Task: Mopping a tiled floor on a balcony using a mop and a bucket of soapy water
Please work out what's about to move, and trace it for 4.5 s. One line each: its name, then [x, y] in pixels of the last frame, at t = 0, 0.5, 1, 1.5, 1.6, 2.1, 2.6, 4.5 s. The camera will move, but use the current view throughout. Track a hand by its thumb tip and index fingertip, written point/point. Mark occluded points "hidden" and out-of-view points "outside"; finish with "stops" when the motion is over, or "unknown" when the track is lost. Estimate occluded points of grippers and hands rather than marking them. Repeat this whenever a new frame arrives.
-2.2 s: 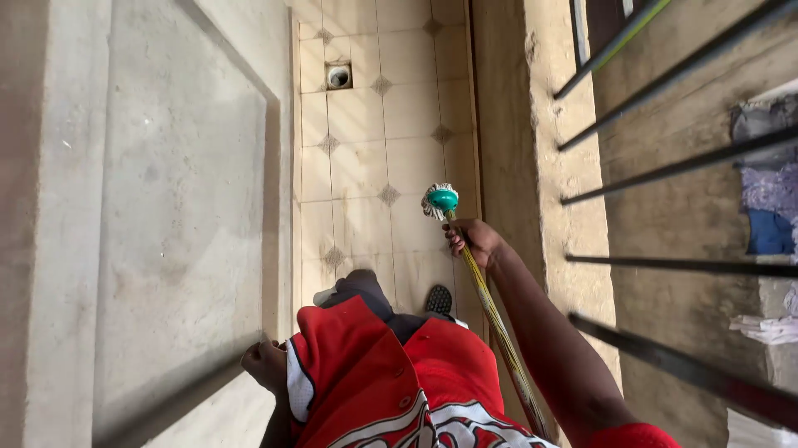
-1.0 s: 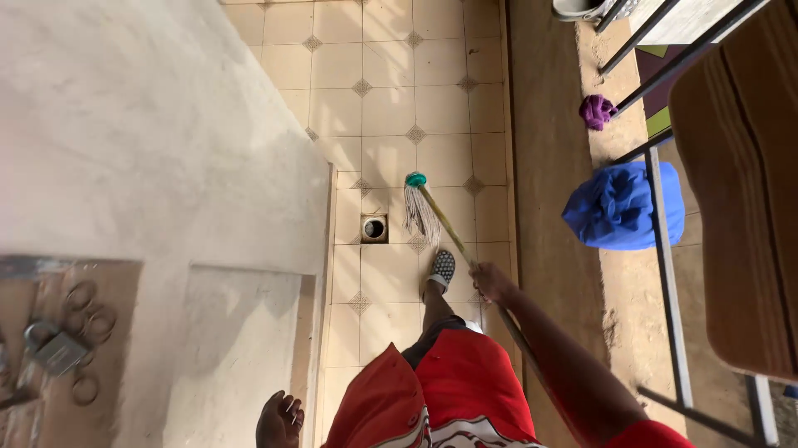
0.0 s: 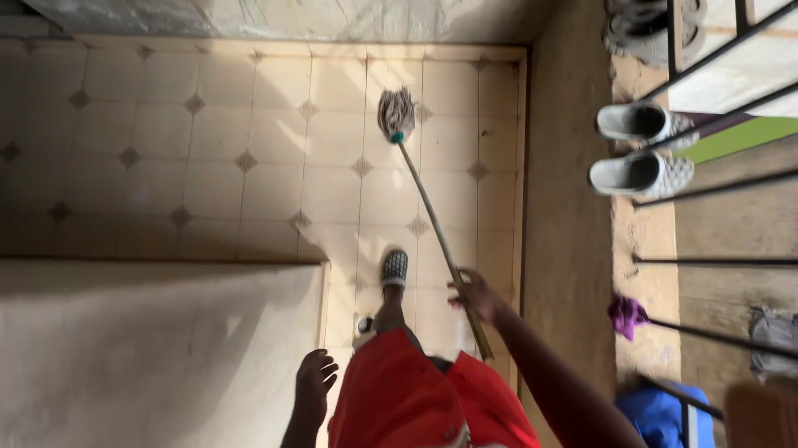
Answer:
string mop with long handle and teal head cap: [433, 219] [414, 149] [398, 177] [374, 210] [373, 210] [392, 191] [372, 198] [152, 41]
left hand: [324, 354]/[328, 350] [433, 217]/[440, 192] [445, 221]/[441, 205] [405, 213]/[400, 208] [405, 208]/[395, 204] [400, 195]/[390, 195] [379, 206]/[372, 206] outside/[179, 16]
right hand: [455, 283]/[456, 268] [456, 239]/[451, 244] [535, 170]/[517, 185] [728, 71]/[652, 31] outside/[728, 43] outside [677, 286]/[668, 281] unknown

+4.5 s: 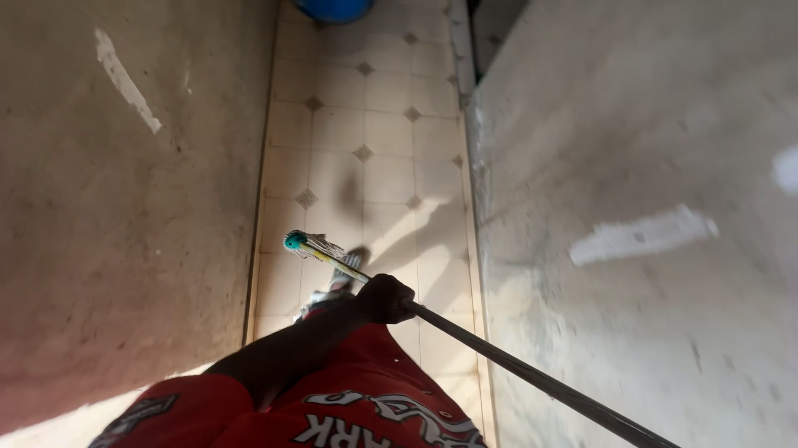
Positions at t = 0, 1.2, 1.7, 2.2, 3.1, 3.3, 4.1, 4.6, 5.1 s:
string mop with long handle and teal head cap: [369, 281] [434, 22] outside outside outside outside outside outside outside
left hand: [415, 308]/[397, 305] [457, 36]/[450, 39] outside outside outside outside outside outside outside

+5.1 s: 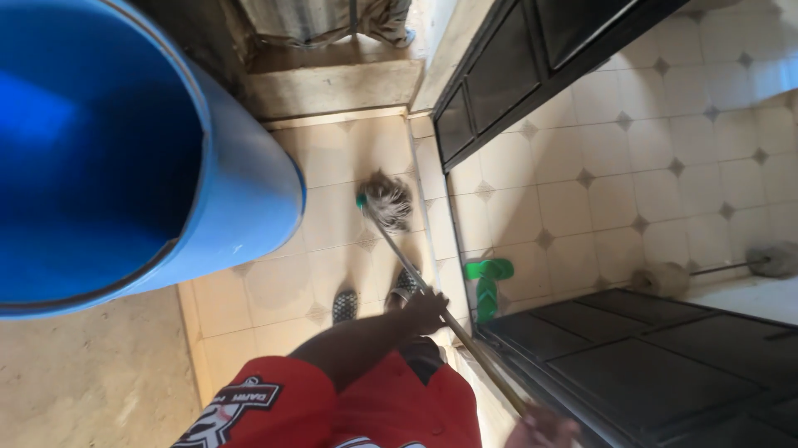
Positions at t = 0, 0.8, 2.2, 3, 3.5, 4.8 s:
string mop with long handle and teal head cap: [421, 286] [384, 231] [425, 329] [303, 340] [262, 371] [191, 381]
left hand: [451, 325]/[442, 308] [417, 249]/[410, 240] [468, 367]/[462, 349] [356, 346]/[349, 334] [306, 370]/[299, 359] [256, 343]/[244, 343]
right hand: [557, 416]/[529, 408] [515, 288]/[511, 289] outside [443, 398]/[441, 435] [371, 431]/[369, 445] [253, 446]/outside

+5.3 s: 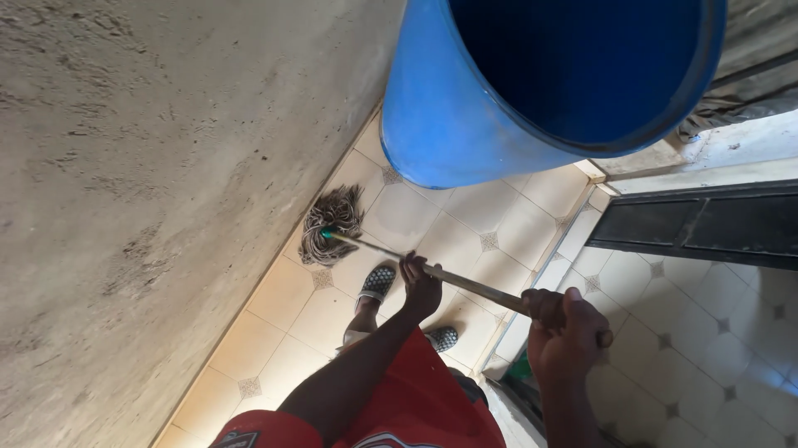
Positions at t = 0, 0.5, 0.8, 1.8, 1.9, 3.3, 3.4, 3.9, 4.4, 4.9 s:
string mop with long handle and teal head cap: [400, 258] [413, 194] [412, 213] [538, 294] [556, 304] [456, 328] [440, 329] [467, 398] outside outside
left hand: [437, 268]/[426, 263] [436, 209]/[428, 202] [444, 231]/[437, 223] [534, 314]/[530, 309] [546, 325]/[542, 318] [452, 355]/[451, 339] [438, 350]/[435, 331] [449, 386]/[439, 359] outside/[524, 443] outside
right hand: [570, 295]/[569, 334] [509, 287]/[508, 317] [568, 273]/[554, 308] [687, 437]/outside outside outside outside outside outside outside

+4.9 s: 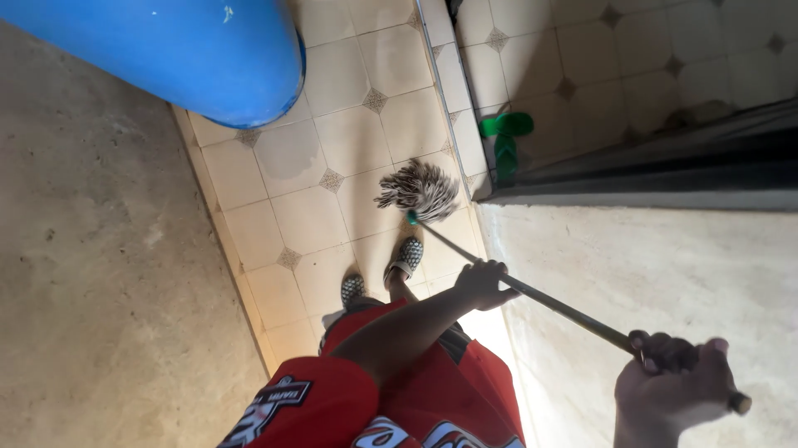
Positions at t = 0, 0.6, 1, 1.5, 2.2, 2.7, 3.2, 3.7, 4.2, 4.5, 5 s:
string mop with long handle and teal head cap: [476, 261] [316, 286] [307, 300] [342, 251] [452, 331] [422, 360] [341, 376] [394, 387] [482, 387] [495, 405] [396, 425]
left hand: [521, 291]/[503, 275] [363, 299]/[351, 289] [373, 286]/[355, 285] [399, 244]/[378, 232] [475, 351]/[478, 330] [451, 384]/[444, 367] [364, 368]/[358, 361] [407, 348]/[394, 339] [501, 372]/[488, 352] [506, 412]/[507, 386] [425, 430]/[420, 407]
right hand: [706, 344]/[689, 374] [443, 342]/[429, 339] [388, 322]/[385, 351] [376, 382]/[379, 380] outside outside outside outside outside outside outside

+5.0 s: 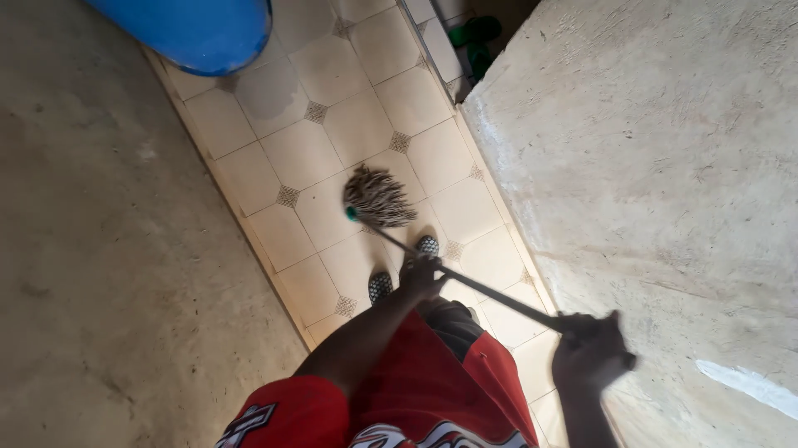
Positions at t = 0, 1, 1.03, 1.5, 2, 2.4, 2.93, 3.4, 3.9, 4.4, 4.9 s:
string mop with long handle and teal head cap: [419, 256] [422, 272] [428, 268] [553, 237] [577, 300] [485, 300] [433, 344] [458, 353] [460, 343] [540, 360] [522, 380]
left hand: [451, 275]/[443, 263] [443, 264]/[425, 261] [449, 260]/[431, 257] [553, 253]/[530, 231] [605, 328]/[580, 310] [516, 316]/[492, 301] [421, 325]/[421, 329] [457, 319]/[438, 322] [480, 306]/[447, 301] [556, 355]/[536, 327] [558, 387]/[541, 371]
right hand: [576, 328]/[579, 322] [533, 316]/[545, 345] [543, 318]/[558, 350] [686, 335]/[703, 368] outside [644, 353]/[635, 349] [531, 342]/[543, 361] [508, 347]/[533, 356] outside outside outside

